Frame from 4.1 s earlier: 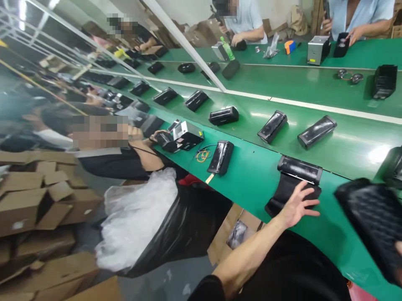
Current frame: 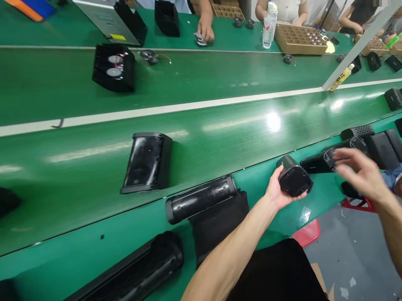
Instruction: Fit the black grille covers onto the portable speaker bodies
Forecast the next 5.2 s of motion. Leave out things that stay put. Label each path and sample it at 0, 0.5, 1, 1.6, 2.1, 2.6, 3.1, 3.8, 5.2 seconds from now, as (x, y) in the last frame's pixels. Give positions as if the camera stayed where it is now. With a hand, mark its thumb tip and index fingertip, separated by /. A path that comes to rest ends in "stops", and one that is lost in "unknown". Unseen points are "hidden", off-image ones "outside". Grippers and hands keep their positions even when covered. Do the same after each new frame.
black speaker body: (293, 176) (302, 158) (303, 167) stops
black perforated grille cover: hidden hidden hidden hidden hidden (143, 274) (216, 270) (255, 252) (253, 252)
black mesh fabric sheet: hidden hidden hidden (230, 253) (217, 269) (247, 237) (274, 285) (261, 259) (253, 255)
left hand: (283, 166)/(298, 173) (292, 162)/(306, 176) (212, 267)/(215, 276) (211, 269)/(212, 266) (203, 292)/(210, 281) outside/(94, 289) (176, 291)/(181, 277) (247, 253)/(246, 240) (232, 269)/(231, 238)
right hand: (337, 165)/(336, 150) (301, 161)/(302, 140) (279, 188)/(285, 183) (244, 246)/(246, 248) (229, 262)/(235, 253) (249, 231)/(250, 223) (257, 288)/(260, 280) (274, 248)/(260, 232) (268, 234)/(276, 231)

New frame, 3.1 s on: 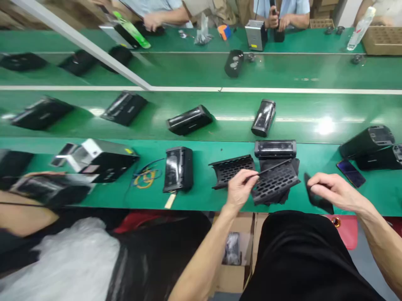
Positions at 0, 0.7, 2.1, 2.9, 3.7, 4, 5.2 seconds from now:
black speaker body: (264, 118) (264, 118) (264, 118) (264, 118) (264, 118) (264, 118) (350, 169)
black perforated grille cover: (275, 181) (298, 192) (297, 189) (299, 187) (299, 179) (295, 178) (281, 172)
black mesh fabric sheet: (318, 195) (301, 198) (297, 192) (299, 188) (299, 181) (295, 179) (281, 173)
left hand: (257, 176)/(257, 175) (293, 188)/(292, 182) (282, 191)/(283, 176) (284, 187)/(284, 174) (283, 181)/(283, 170) (274, 159)/(293, 167) (266, 172)/(292, 163)
right hand: (309, 187)/(307, 192) (313, 196)/(304, 181) (313, 181)/(316, 188) (314, 177)/(315, 182) (315, 167)/(315, 173) (306, 157)/(307, 164) (370, 166)/(330, 160)

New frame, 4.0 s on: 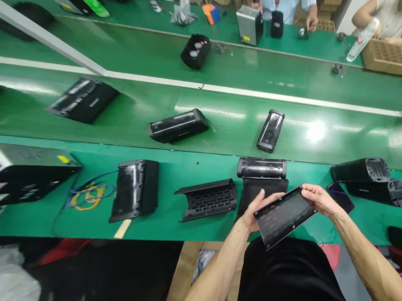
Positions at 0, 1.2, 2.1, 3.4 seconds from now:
black speaker body: (271, 130) (354, 227) (292, 233) (330, 217)
black perforated grille cover: (286, 217) (271, 217) (284, 227) (311, 226)
black mesh fabric sheet: (286, 218) (271, 218) hidden hidden
left hand: (263, 190)/(284, 198) (252, 221)/(284, 202) (284, 232)/(291, 201) (279, 217)/(296, 200)
right hand: (301, 193)/(300, 197) (375, 224)/(327, 198) (296, 232)/(304, 188) unknown

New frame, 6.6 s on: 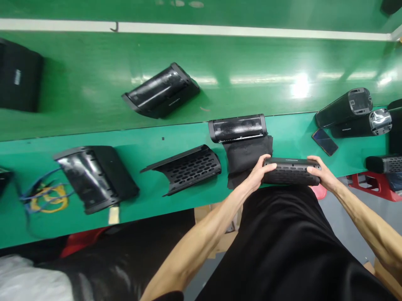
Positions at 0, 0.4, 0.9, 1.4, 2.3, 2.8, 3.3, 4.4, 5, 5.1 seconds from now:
black speaker body: (291, 171) (291, 163) (283, 81) (296, 84) stops
black perforated grille cover: (291, 175) (291, 173) (286, 79) (299, 81) stops
black perforated grille cover: hidden hidden hidden (191, 168) (182, 166) (235, 186) (274, 169) (275, 175) (278, 186) (279, 186)
black mesh fabric sheet: hidden hidden hidden hidden (268, 174) (288, 166) (272, 171) (274, 178) (277, 190) (278, 190)
left hand: (276, 164)/(271, 157) (273, 171)/(266, 152) (225, 163)/(229, 172) (172, 174)/(159, 183) (148, 180)/(139, 183) (202, 190)/(206, 184) (248, 166)/(254, 163) (257, 181)/(257, 168) (259, 193)/(262, 180) (260, 195)/(263, 178)
right hand: (306, 168)/(307, 159) (306, 178)/(309, 157) (303, 97)/(294, 102) (280, 131)/(288, 136) (269, 167)/(276, 169) (288, 151)/(295, 159) (285, 158)/(291, 165) (291, 167)/(296, 171) (298, 177)/(301, 182) (299, 176)/(303, 182)

